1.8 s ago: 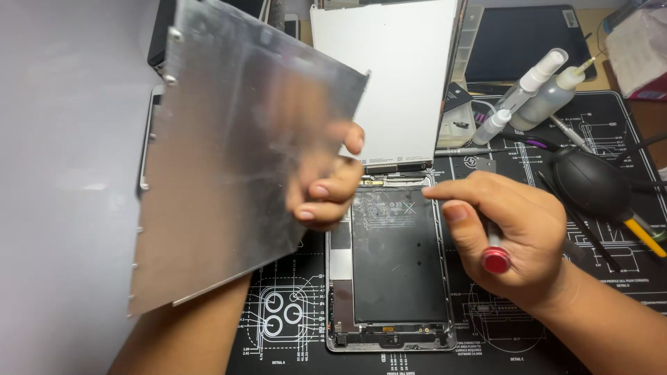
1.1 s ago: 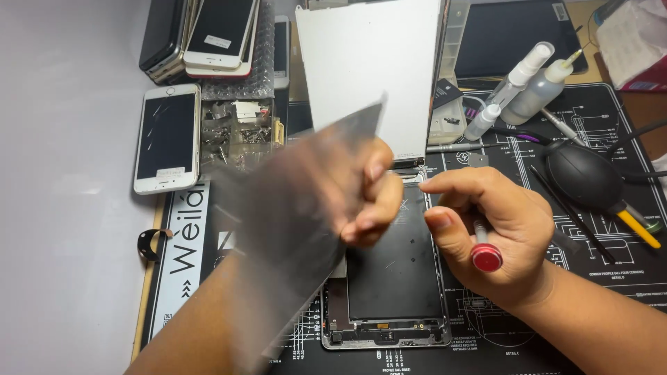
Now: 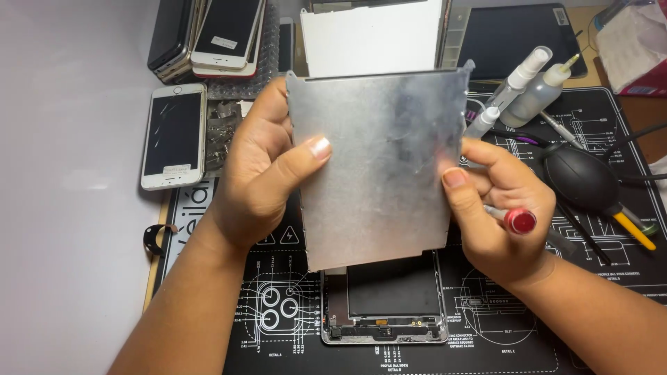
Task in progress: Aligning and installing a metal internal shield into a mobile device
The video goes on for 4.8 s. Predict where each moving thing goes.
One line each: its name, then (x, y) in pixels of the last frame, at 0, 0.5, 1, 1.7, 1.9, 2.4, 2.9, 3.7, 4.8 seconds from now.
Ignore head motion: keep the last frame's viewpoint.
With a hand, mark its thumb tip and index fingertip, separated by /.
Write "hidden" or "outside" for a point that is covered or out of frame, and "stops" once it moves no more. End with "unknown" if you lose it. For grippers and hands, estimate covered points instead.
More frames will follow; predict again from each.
large silver metal shield plate: (377, 167) (387, 181) (381, 182) (390, 262) (388, 267) (416, 247) (474, 163) (363, 279) (379, 246)
precision screwdriver with red cap: (500, 215) (505, 216) (500, 215) (498, 258) (490, 277) (516, 249) (493, 220) (468, 189) (461, 194)
left hand: (320, 146)/(332, 92) (325, 155)/(339, 120) (324, 141)/(339, 129) (326, 132)/(308, 165) (331, 152)/(276, 180) (321, 179)/(342, 170) (335, 167)/(348, 157) (369, 193)/(384, 171) (351, 215)/(363, 177)
right hand: (452, 175)/(449, 142) (462, 184)/(458, 129) (455, 179)/(453, 142) (474, 213)/(480, 225) (459, 221)/(462, 228) (485, 209)/(497, 211) (486, 134)/(425, 147) (419, 222)/(425, 216) (424, 206)/(438, 204)

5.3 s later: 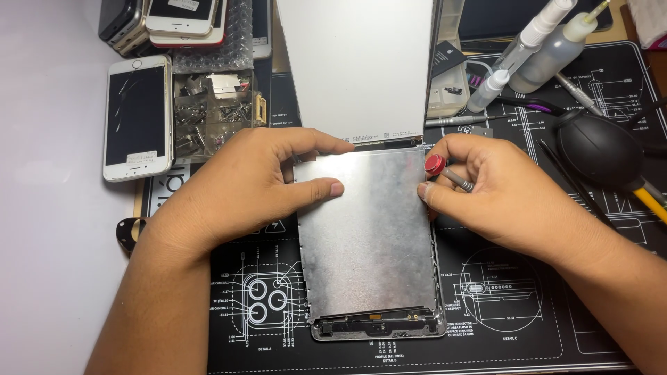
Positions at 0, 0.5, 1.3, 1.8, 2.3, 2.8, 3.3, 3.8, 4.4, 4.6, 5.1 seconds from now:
large silver metal shield plate: (367, 233) (364, 234) (364, 244) (370, 243) (373, 243) (372, 240) (359, 239) (234, 189) (210, 170) (216, 170) (237, 174)
precision screwdriver with red cap: (456, 178) (459, 194) (444, 215) (445, 213) (442, 217) (440, 218) (444, 213) (556, 131) (514, 143) (513, 145) (527, 139)
small metal connector bracket: (478, 131) (478, 131) (478, 131) (478, 131) (478, 131) (478, 131) (478, 131) (478, 131) (478, 131) (483, 138) (448, 156)
left hand: (337, 190)/(353, 156) (336, 194)/(348, 160) (338, 186)/(348, 155) (345, 190)/(354, 160) (349, 194)/(350, 164) (337, 189)/(342, 162) (327, 159)/(336, 155) (177, 109)/(207, 100) (161, 117)/(153, 85) (216, 118)/(160, 67) (255, 129)/(202, 83)
right hand: (419, 190)/(428, 185) (431, 205)/(453, 213) (438, 217)/(469, 236) (433, 211)/(463, 236) (432, 219)/(455, 231) (435, 221)/(450, 229) (437, 215)/(461, 234) (537, 130)/(522, 133) (499, 159)/(504, 134) (499, 159)/(512, 140) (503, 144)/(496, 139)

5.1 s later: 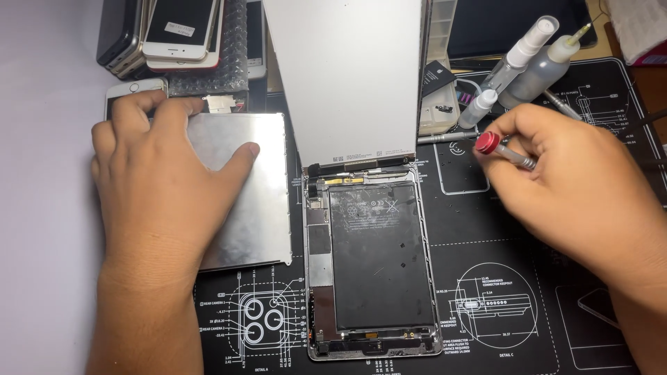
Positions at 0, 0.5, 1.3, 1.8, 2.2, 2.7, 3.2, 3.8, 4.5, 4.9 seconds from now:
large silver metal shield plate: (231, 194) (236, 198) (207, 183) stops
precision screwdriver with red cap: (515, 156) (448, 206) (394, 254) (373, 268) (369, 268) (361, 266) (356, 270) stops
small metal connector bracket: (437, 176) (393, 202) (321, 201) stops
left hand: (248, 149)/(196, 106) (254, 145)/(214, 102) (314, 194)/(324, 205) (308, 189)/(311, 198) (311, 183)/(310, 195) (306, 186)/(309, 197) (307, 196)/(301, 200) (299, 224)/(294, 229) (292, 231)/(309, 219) (292, 230)/(304, 222)
right hand: (491, 161)/(485, 156) (412, 204)/(406, 202) (376, 246)/(361, 224) (386, 261)/(351, 230) (384, 258)/(348, 228) (375, 255)/(335, 220) stops

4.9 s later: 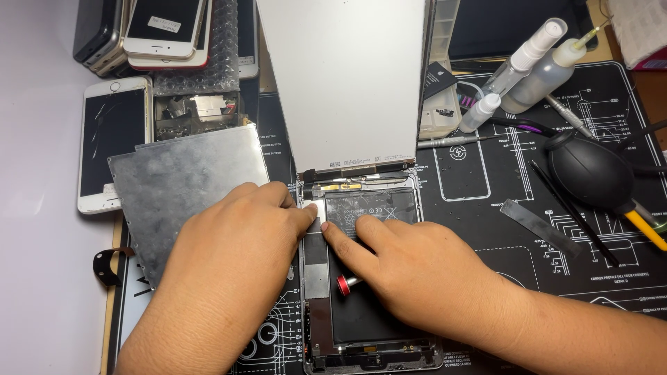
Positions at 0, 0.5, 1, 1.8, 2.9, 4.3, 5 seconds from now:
precision screwdriver with red cap: (354, 281) (354, 282) (353, 279) (353, 277) (353, 274) (372, 240) (553, 114)
left hand: (287, 239)/(300, 229) (283, 237)/(296, 233) (289, 234)/(295, 236) (284, 238)/(295, 234) (297, 234)/(294, 238) (305, 228)/(298, 234) (290, 235)/(302, 223)
right hand: (373, 265)/(331, 228) (368, 265)/(329, 229) (366, 264)/(326, 227) (370, 262)/(326, 224) (373, 262)/(325, 226) (377, 239)/(360, 213) (537, 109)/(607, 29)

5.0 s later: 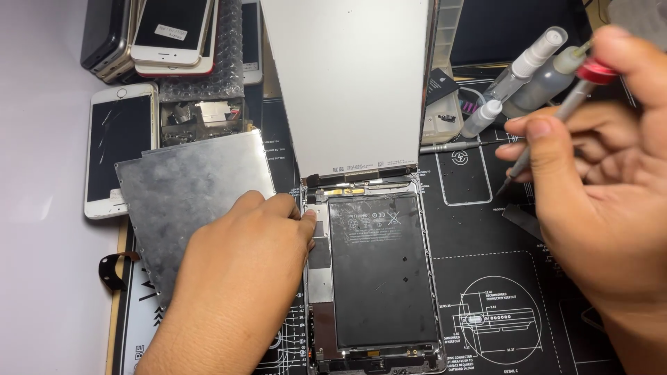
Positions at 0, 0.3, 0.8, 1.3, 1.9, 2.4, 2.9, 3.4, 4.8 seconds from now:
precision screwdriver with red cap: (552, 123) (528, 122) (525, 121) (525, 120) (531, 123) (536, 122) (496, 159) (460, 182) (465, 176)
left hand: (292, 240)/(304, 228) (296, 237)/(303, 234) (301, 236)/(298, 236) (307, 234)/(297, 236) (304, 242)/(296, 242) (304, 236)/(298, 234) (309, 226)/(286, 247) (300, 238)/(297, 239) (303, 234)/(298, 239)
right hand: (537, 118)/(605, 40) (515, 109)/(559, 60) (513, 105)/(561, 66) (515, 107)/(561, 68) (504, 107)/(560, 64) (514, 101)/(567, 59) (501, 141)/(529, 93) (459, 162)/(468, 124) (478, 153)/(474, 116)

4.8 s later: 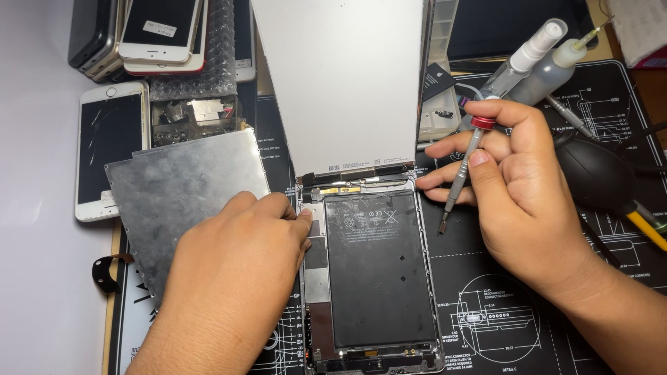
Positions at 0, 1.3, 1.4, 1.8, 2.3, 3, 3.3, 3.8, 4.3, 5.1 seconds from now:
precision screwdriver with red cap: (463, 174) (460, 171) (461, 171) (477, 169) (442, 201) (439, 212) (453, 234) (404, 229) (320, 197) (312, 198)
left hand: (299, 234)/(294, 239) (288, 240)/(299, 229) (295, 233)/(295, 232) (280, 248)/(296, 232) (287, 243)/(295, 232) (280, 250)/(297, 227) (286, 247)/(298, 227) (296, 238)/(297, 234) (279, 248)/(292, 252) (277, 252)/(293, 257)
right hand: (475, 150)/(472, 112) (469, 151)/(476, 111) (471, 149)/(481, 110) (487, 155)/(528, 117) (447, 196)/(483, 160) (442, 214)/(478, 173) (457, 237)/(517, 192) (410, 234)/(452, 186) (322, 190)/(328, 158) (310, 189)/(316, 156)

